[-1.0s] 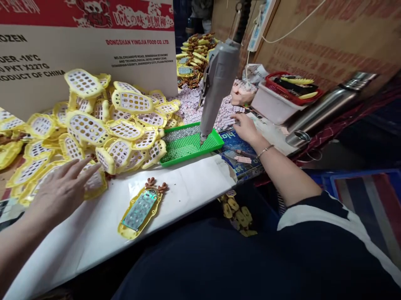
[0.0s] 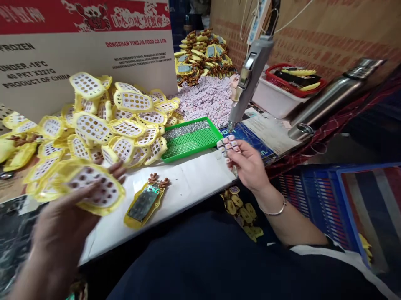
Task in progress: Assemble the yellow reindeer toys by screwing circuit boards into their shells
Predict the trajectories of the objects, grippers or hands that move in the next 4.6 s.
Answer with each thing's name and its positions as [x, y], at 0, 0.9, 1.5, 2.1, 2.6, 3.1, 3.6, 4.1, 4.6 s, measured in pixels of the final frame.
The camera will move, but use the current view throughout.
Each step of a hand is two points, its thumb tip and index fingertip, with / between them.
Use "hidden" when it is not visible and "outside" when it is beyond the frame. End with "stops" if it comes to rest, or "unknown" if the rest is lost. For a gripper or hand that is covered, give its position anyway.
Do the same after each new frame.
yellow front shell with keypad holes: [93, 187] [154, 195] [148, 200] [149, 215] [149, 223] [154, 220] [156, 226] [164, 228] [163, 226]
white rubber keypad: [228, 149] [145, 195] [143, 198] [144, 211] [145, 218] [150, 214] [153, 221] [161, 223] [161, 222]
handful of small yellow buttons: hidden hidden hidden hidden hidden hidden hidden [181, 162] [190, 162]
left hand: [87, 187]/[98, 168] [123, 177]/[151, 170] [118, 179]/[143, 172] [129, 189]/[147, 185] [133, 193]/[153, 191] [139, 190]/[158, 187] [145, 192]/[162, 192] [153, 196]/[173, 196] [146, 197]/[178, 198]
right hand: [228, 151]/[229, 147] [150, 208]/[142, 199] [179, 115]/[175, 115] [174, 128]/[171, 121] [171, 121]/[170, 115] [167, 122]/[166, 117] [170, 114]/[171, 110] [177, 163]/[174, 162] [196, 160]/[191, 160]

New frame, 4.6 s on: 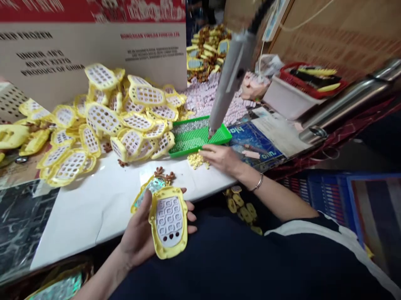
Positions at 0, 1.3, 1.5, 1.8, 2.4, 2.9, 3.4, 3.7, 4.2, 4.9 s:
yellow antlered back shell with circuit board: [148, 193] [148, 193] [148, 193] [148, 193] [148, 193] [148, 193] [148, 193] [148, 193] [158, 185] [169, 184]
yellow front shell with keypad holes: [169, 221] [158, 197] [156, 197] [160, 182] [146, 183] [140, 187] [125, 194] [91, 198] [129, 200] [136, 200]
white rubber keypad: [169, 217] [158, 194] [156, 194] [159, 180] [145, 182] [139, 186] [124, 192] [89, 196] [127, 199] [135, 198]
left hand: [155, 192]/[185, 195] [135, 176]/[161, 169] [131, 174]/[157, 166] [128, 165]/[163, 157] [114, 171]/[150, 161] [106, 178]/[142, 166] [89, 188]/[120, 174] [37, 198]/[86, 175] [92, 192]/[125, 179] [100, 193]/[138, 177]
right hand: [203, 159]/[197, 158] [215, 164]/[215, 168] [215, 164]/[214, 169] [187, 184]/[181, 184] [160, 209]/[156, 199] [153, 209]/[148, 205] [133, 214]/[129, 210] [163, 184]/[157, 170] [159, 188]/[156, 177] [165, 189]/[160, 169]

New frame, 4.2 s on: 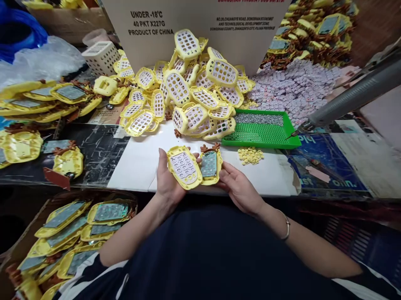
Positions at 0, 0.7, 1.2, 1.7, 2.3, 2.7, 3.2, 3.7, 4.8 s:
yellow antlered back shell with circuit board: [211, 165] [225, 168] [201, 167] [196, 167] [213, 194] [223, 200] [229, 196] [229, 197] [231, 191]
yellow front shell with keypad holes: [184, 167] [192, 170] [193, 171] hidden hidden hidden [221, 191] [222, 191] hidden
white rubber keypad: [183, 166] [191, 168] hidden hidden hidden hidden hidden hidden hidden
left hand: [160, 149]/[187, 148] [166, 152]/[199, 150] [174, 154]/[205, 148] [188, 155]/[203, 151] [215, 179]/[216, 177] [227, 198]/[228, 193] [239, 202]/[232, 195] [233, 199]/[236, 190] [225, 184]/[223, 172]
right hand: [218, 169]/[210, 157] [229, 172]/[218, 150] [199, 183]/[197, 147] [195, 187]/[193, 150] [220, 173]/[223, 181] [228, 192]/[227, 173] [228, 190]/[232, 190] [229, 189]/[233, 187] [240, 176]/[236, 179]

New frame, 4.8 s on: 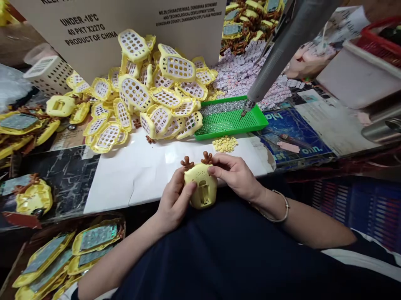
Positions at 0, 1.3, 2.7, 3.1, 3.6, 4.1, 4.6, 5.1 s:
yellow antlered back shell with circuit board: [201, 185] [197, 174] [204, 196] [211, 194] [210, 202] stops
yellow front shell with keypad holes: hidden hidden hidden [209, 185] [210, 194] stops
left hand: [194, 181]/[195, 168] [175, 148]/[203, 141] [208, 178]/[212, 169] [216, 201]/[216, 192] [215, 205]/[216, 201] [210, 205]/[211, 204] [214, 211]/[209, 211] [213, 207]/[215, 197]
right hand: [204, 169]/[206, 172] [196, 208]/[178, 158] [206, 177]/[202, 156] [219, 194]/[215, 182] [214, 202]/[212, 196] [213, 201]/[211, 196] [213, 204]/[209, 198] [216, 197]/[214, 196]

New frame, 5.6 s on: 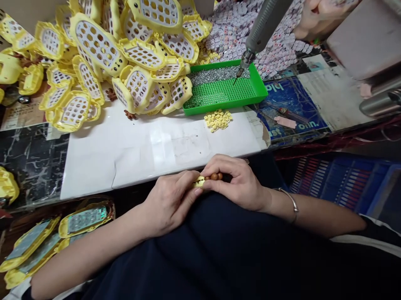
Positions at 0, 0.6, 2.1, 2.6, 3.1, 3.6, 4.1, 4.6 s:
yellow antlered back shell with circuit board: [197, 183] [195, 187] [191, 180] [191, 170] [190, 172] [186, 183] [180, 180] [182, 179]
yellow front shell with keypad holes: [199, 178] [196, 182] [192, 175] [190, 160] [187, 164] [187, 178] [178, 173] [181, 171]
left hand: [198, 187]/[203, 187] [197, 190]/[199, 190] [195, 185]/[197, 182] [178, 175]/[183, 162] [179, 179]/[185, 167] [186, 188]/[189, 187] [180, 183]/[185, 175] [183, 183]/[188, 171]
right hand: [200, 182]/[201, 180] [197, 190]/[199, 184] [189, 186]/[198, 184] [212, 159]/[212, 153] [197, 168]/[196, 159] [186, 185]/[190, 183] [186, 181]/[184, 173] [189, 179]/[191, 174]

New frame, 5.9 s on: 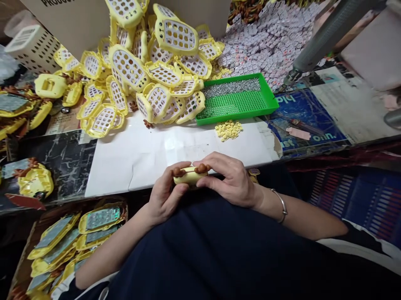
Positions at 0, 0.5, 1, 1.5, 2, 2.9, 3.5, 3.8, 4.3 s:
yellow antlered back shell with circuit board: [189, 178] [194, 176] [196, 176] [200, 185] [196, 177] [199, 181] [189, 187] [188, 188] [187, 159]
yellow front shell with keypad holes: [189, 169] [192, 170] [194, 170] [199, 180] [197, 171] [199, 177] [189, 179] [187, 179] [186, 153]
left hand: [183, 183]/[187, 166] [189, 173]/[192, 165] [195, 180]/[200, 170] [201, 188]/[205, 186] [198, 182]/[200, 172] [198, 186]/[201, 185] [195, 169]/[205, 166] [197, 173]/[205, 164] [195, 165]/[186, 142]
right hand: [195, 184]/[195, 172] [198, 167]/[203, 168] [196, 185]/[192, 163] [197, 184]/[198, 180] [198, 180]/[196, 167] [197, 179]/[204, 182] [210, 186]/[209, 172] [206, 175]/[202, 157] [216, 127]/[219, 153]

